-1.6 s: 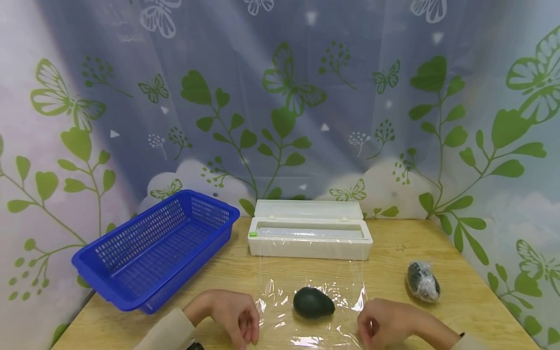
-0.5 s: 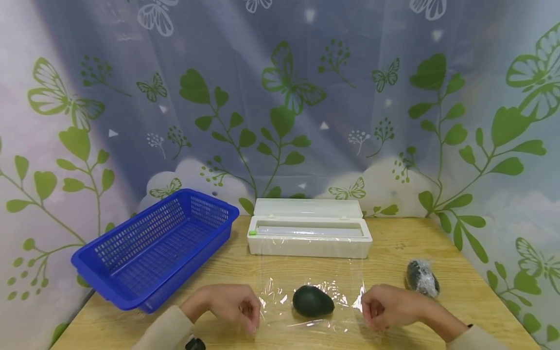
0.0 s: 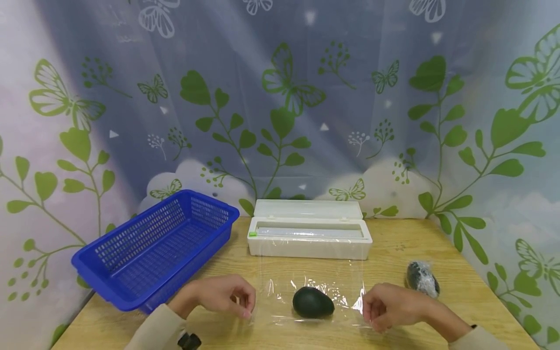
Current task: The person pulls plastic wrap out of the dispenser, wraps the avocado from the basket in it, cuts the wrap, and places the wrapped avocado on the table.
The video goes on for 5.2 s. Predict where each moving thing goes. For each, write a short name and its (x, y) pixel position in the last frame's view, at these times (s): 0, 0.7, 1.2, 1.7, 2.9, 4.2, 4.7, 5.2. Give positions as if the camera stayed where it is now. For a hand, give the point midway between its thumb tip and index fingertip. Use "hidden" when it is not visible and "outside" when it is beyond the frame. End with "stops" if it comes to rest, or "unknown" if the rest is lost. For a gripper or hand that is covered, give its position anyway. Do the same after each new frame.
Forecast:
dark green avocado: (312, 302) (312, 302) (313, 300) (313, 300) (311, 298) (311, 293) (310, 288) (310, 288)
clear plastic wrap sheet: (311, 287) (310, 283) (310, 281) (311, 282) (311, 280) (311, 277) stops
left hand: (250, 309) (257, 288) (262, 274) (268, 272) (266, 265) (270, 264) (264, 269) (264, 275)
right hand: (368, 317) (366, 299) (362, 289) (359, 288) (361, 282) (358, 275) (356, 279) (356, 282)

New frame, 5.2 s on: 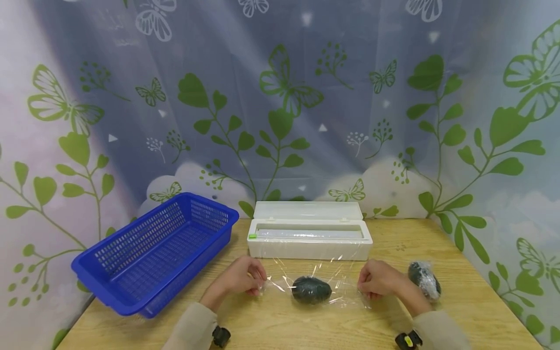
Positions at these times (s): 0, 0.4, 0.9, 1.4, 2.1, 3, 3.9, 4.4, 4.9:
dark green avocado: (311, 290) (314, 302) (313, 303) (314, 303) (314, 302) (313, 298) (312, 296) (312, 294) (311, 290)
clear plastic wrap sheet: (311, 276) (311, 283) (312, 283) (315, 284) (319, 284) (313, 281) (313, 278) stops
left hand: (264, 277) (265, 280) (268, 275) (301, 284) (308, 286) (306, 282) (304, 273) (307, 284) (304, 282)
right hand: (356, 283) (353, 282) (354, 283) (353, 285) (344, 274) (321, 291) (316, 291) (317, 288) (316, 286)

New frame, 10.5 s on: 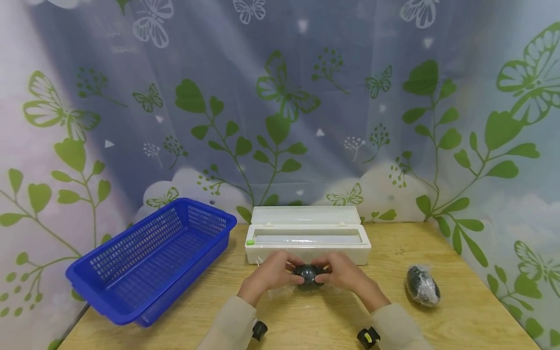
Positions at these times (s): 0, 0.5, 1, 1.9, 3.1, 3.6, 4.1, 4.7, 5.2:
clear plastic wrap sheet: (307, 268) (308, 268) (308, 269) (307, 269) (306, 270) (306, 270) (306, 272) (304, 272) (296, 279)
left hand: (304, 268) (303, 267) (304, 267) (303, 267) (303, 265) (303, 268) (304, 268) (303, 266) (292, 254)

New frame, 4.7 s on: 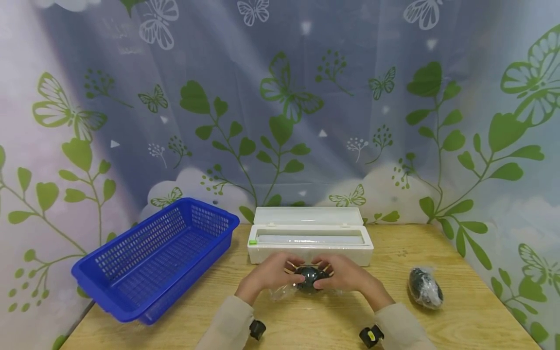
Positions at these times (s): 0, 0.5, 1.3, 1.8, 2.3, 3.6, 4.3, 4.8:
dark green avocado: (310, 279) (309, 279) (313, 278) (312, 276) (312, 276) (311, 294) stops
clear plastic wrap sheet: (306, 272) (298, 279) (296, 277) (296, 276) (296, 277) (299, 287) stops
left hand: (305, 266) (294, 254) (264, 238) (262, 239) stops
right hand: (310, 268) (314, 264) (315, 263) (315, 263) (315, 263) (299, 245) (268, 242) (263, 243)

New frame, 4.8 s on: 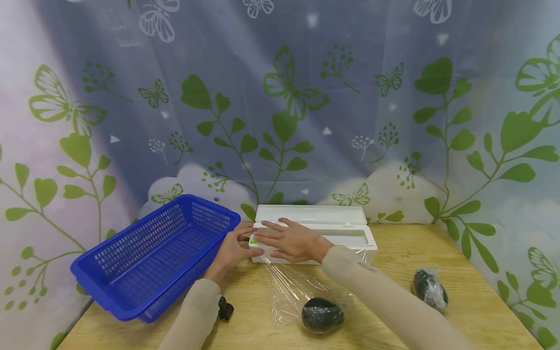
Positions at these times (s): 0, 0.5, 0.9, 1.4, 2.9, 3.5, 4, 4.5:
small green slide cutter: (254, 239) hidden hidden hidden (277, 242) stops
right hand: (264, 242) (262, 244) (264, 243) (268, 242) (284, 247) stops

